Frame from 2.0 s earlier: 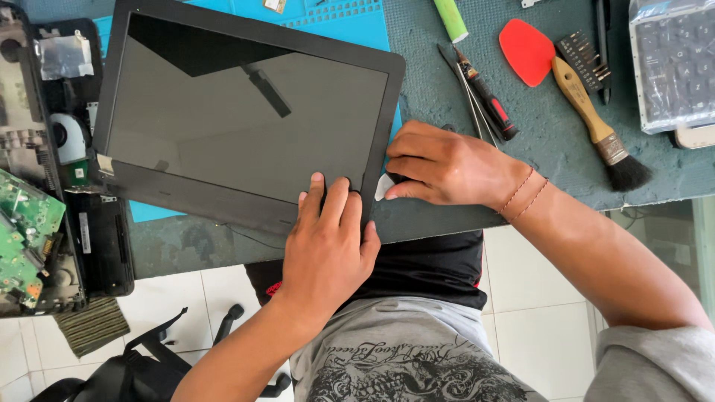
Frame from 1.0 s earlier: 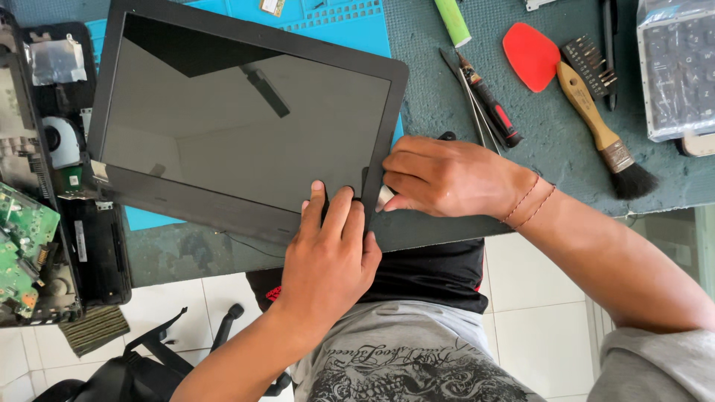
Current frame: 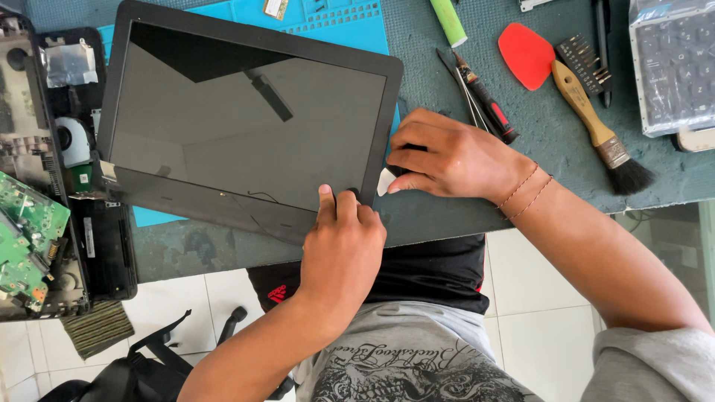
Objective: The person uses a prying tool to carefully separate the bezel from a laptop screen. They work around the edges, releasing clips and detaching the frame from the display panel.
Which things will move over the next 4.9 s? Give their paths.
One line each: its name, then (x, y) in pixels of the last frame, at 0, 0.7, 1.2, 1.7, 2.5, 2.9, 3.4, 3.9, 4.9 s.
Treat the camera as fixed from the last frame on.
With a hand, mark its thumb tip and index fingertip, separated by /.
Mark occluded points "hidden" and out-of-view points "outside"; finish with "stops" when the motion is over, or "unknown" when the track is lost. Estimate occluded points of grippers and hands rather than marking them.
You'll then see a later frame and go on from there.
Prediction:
black-handled prying knife: (393, 175) (395, 161) (399, 152) (398, 146) (398, 137) (398, 133) (399, 130) (398, 127) (413, 136)
left hand: (365, 214)/(355, 222) (369, 215)/(357, 240) (366, 187)/(368, 203) (359, 197)/(360, 209) (354, 199)/(357, 206) (356, 201)/(358, 204) (367, 178)/(371, 147) (366, 165)/(369, 142) (368, 157)/(367, 145)
right hand: (384, 189)/(390, 162) (387, 174)/(394, 151) (388, 169)/(396, 141) (387, 162)/(396, 135) (388, 152)/(392, 126) (386, 147)/(389, 120) (397, 137)/(391, 120) (393, 135)/(395, 125) (403, 143)/(411, 125)

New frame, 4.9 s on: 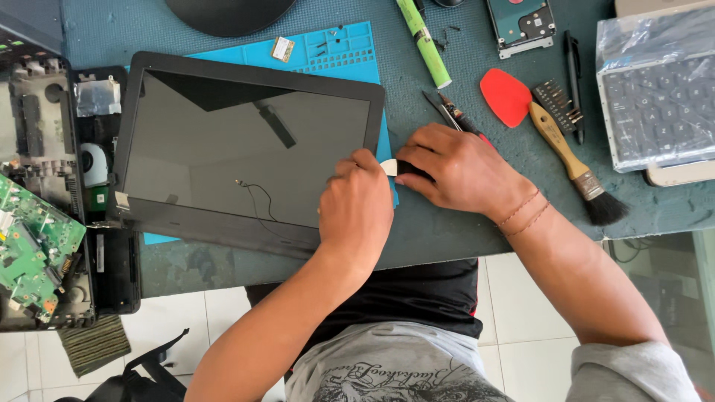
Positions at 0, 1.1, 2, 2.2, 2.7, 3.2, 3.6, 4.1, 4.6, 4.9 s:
laptop screen with black bezel: (247, 155) (251, 170) (226, 180) (214, 181) (221, 186) (225, 185) (216, 186) stops
black-handled prying knife: (404, 169) (406, 112) (384, 249) (379, 249) (368, 249) (368, 247) (367, 244) (367, 247) (356, 251) (351, 237)
left hand: (364, 185)/(363, 175) (340, 295)/(334, 271) (314, 301)/(297, 281) (294, 314)/(275, 297) (302, 337)/(263, 323) (299, 330)/(282, 317) (278, 331)/(260, 305) (283, 336)/(259, 322) (275, 339)/(274, 316) (272, 343)/(266, 319)
right hand: (395, 174)/(402, 158) (382, 137)/(397, 112) (341, 283)/(344, 215) (336, 284)/(340, 209) (337, 285)/(338, 222) (338, 284)/(339, 232) (339, 288)/(336, 229) (340, 291)/(340, 234) (323, 293)/(345, 252) (330, 286)/(344, 245)

